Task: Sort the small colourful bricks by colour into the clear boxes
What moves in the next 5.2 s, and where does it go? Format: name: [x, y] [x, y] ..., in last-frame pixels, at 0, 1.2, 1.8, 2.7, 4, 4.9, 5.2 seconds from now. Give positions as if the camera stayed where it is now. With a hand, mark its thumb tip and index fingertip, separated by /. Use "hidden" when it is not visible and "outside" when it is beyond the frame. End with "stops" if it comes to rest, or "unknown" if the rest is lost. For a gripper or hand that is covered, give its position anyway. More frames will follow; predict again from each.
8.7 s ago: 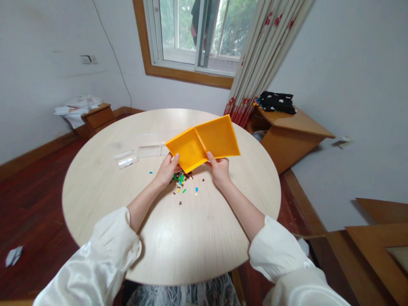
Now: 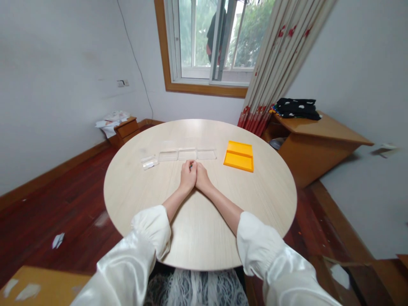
left hand: [194, 163]/[196, 164] [199, 163]/[197, 162] [185, 158]/[186, 158] [192, 167]/[192, 164] [192, 198]/[181, 177] [159, 162]/[160, 155] [158, 164]/[161, 159]

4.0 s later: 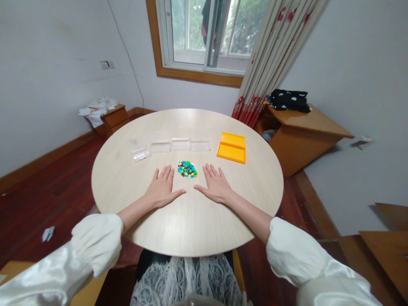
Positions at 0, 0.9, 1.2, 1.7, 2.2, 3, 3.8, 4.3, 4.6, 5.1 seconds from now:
left hand: [185, 190]/[174, 169] [151, 154]/[152, 147] [150, 156]/[153, 151] [152, 156]/[152, 154] stops
right hand: [194, 185]/[203, 166] [194, 152]/[190, 144] [193, 152]/[189, 149] [194, 152]/[190, 151] stops

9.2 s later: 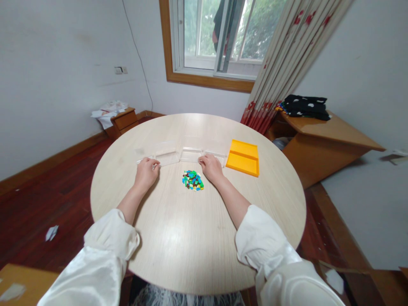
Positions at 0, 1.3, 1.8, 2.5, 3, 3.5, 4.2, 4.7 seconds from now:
left hand: [158, 165]/[160, 165] [175, 166]/[177, 167] [197, 165]/[201, 164] [193, 162]/[195, 160] [187, 159]/[191, 160] [184, 156]/[191, 160] stops
right hand: [201, 162]/[198, 162] [201, 160]/[198, 156] [199, 162]/[194, 159] [198, 162]/[193, 158] [197, 162]/[191, 165] [195, 165]/[190, 167] [192, 175]/[191, 172] [192, 178]/[189, 177]

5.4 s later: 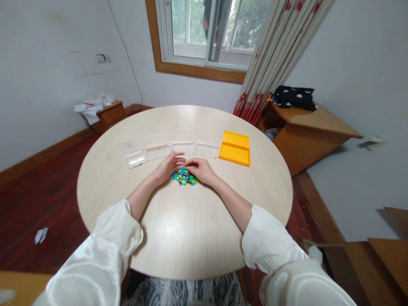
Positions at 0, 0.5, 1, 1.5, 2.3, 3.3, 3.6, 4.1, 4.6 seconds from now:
small green brick: hidden hidden hidden hidden [186, 164] [184, 162] [168, 151] [154, 152] [148, 151]
left hand: [175, 149]/[184, 155] [176, 149]/[184, 155] [176, 150]/[184, 155] [176, 150]/[184, 155] [188, 167]/[185, 164] [186, 163]/[184, 162] [171, 149]/[170, 153] [153, 143]/[152, 156] [147, 143]/[146, 155]
right hand: [187, 168]/[183, 167] [187, 167]/[184, 166] [188, 169]/[184, 166] [189, 171]/[183, 166] [186, 166]/[188, 154] [187, 163]/[188, 157] [188, 168]/[184, 166] stops

